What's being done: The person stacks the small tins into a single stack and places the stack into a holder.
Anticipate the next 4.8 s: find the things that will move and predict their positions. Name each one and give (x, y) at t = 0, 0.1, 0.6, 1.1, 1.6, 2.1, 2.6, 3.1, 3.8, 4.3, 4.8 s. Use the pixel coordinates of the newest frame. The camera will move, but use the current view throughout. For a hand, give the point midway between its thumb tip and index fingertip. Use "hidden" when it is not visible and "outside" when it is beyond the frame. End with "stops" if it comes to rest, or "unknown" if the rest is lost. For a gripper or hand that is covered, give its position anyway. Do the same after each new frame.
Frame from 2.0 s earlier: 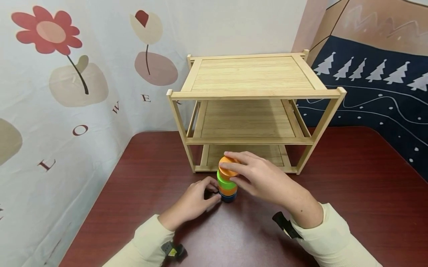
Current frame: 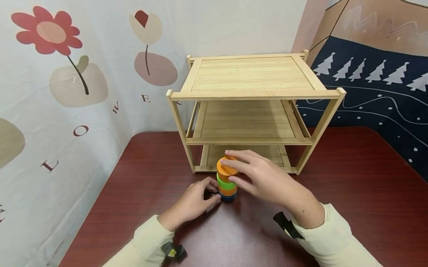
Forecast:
right hand: (220, 172) (221, 171) (226, 172) (228, 171) (232, 171) (233, 169) (234, 170) (233, 178) (230, 181) stops

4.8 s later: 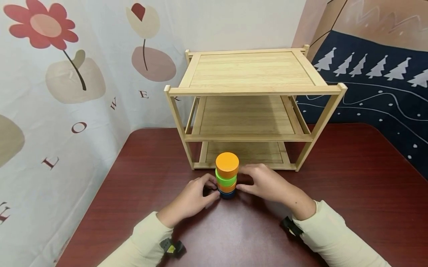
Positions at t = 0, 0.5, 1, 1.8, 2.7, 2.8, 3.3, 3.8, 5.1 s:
orange tin: (227, 165) (227, 165) (227, 165) (227, 165) (227, 165) (227, 165) (227, 165) (227, 166) (238, 168)
green tin: (226, 181) (226, 181) (226, 181) (226, 181) (226, 181) (226, 181) (226, 181) (226, 182) (237, 185)
orange tin: (227, 189) (227, 189) (227, 189) (227, 189) (227, 189) (227, 189) (227, 189) (227, 190) (238, 193)
dark blue tin: (227, 196) (227, 196) (227, 196) (227, 196) (227, 196) (227, 196) (227, 196) (226, 197) (235, 200)
left hand: (213, 189) (213, 189) (213, 189) (214, 189) (214, 189) (214, 189) (214, 189) (214, 189) (219, 178)
right hand: (228, 181) (227, 184) (225, 186) (225, 191) (223, 191) (223, 190) (221, 190) (220, 190) (230, 193)

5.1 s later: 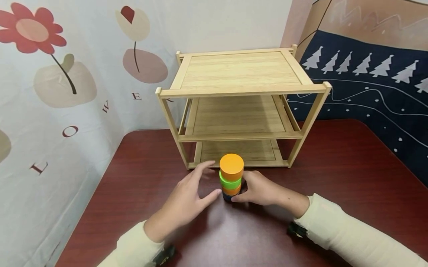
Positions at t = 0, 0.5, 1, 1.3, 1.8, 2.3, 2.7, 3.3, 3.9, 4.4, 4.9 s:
orange tin: (231, 167) (231, 168) (230, 165) (231, 162) (235, 152) (237, 146) (237, 142) (236, 135) (238, 128) (238, 114) (242, 98)
green tin: (230, 183) (231, 185) (229, 183) (231, 179) (234, 172) (235, 166) (236, 163) (236, 156) (237, 149) (237, 137) (241, 124)
orange tin: (231, 191) (233, 193) (233, 192) (234, 189) (237, 182) (237, 178) (237, 175) (236, 168) (238, 162) (238, 152) (242, 139)
dark blue tin: (229, 198) (230, 201) (230, 198) (232, 196) (234, 190) (235, 187) (236, 184) (236, 178) (238, 173) (239, 164) (242, 153)
left hand: (212, 178) (218, 174) (220, 174) (220, 171) (219, 164) (220, 162) (222, 163) (220, 158) (221, 151) (223, 141) (226, 127)
right hand: (224, 192) (225, 195) (225, 193) (227, 191) (229, 185) (229, 180) (229, 177) (229, 171) (230, 165) (230, 155) (234, 145)

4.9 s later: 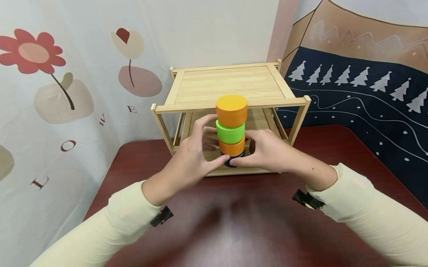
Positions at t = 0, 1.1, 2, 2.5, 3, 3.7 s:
orange tin: (231, 111) (228, 71) (228, 40) (228, 30) stops
green tin: (231, 134) (228, 98) (229, 70) (227, 59) (227, 57) (227, 55)
orange tin: (232, 148) (230, 119) (230, 93) (229, 81) (228, 79) (226, 76)
dark blue tin: (232, 161) (232, 135) (231, 112) (230, 101) (228, 97) (227, 93)
left hand: (217, 138) (214, 106) (214, 79) (213, 68) (213, 65) (213, 62)
right hand: (226, 154) (223, 128) (222, 103) (221, 91) (219, 88) (219, 85)

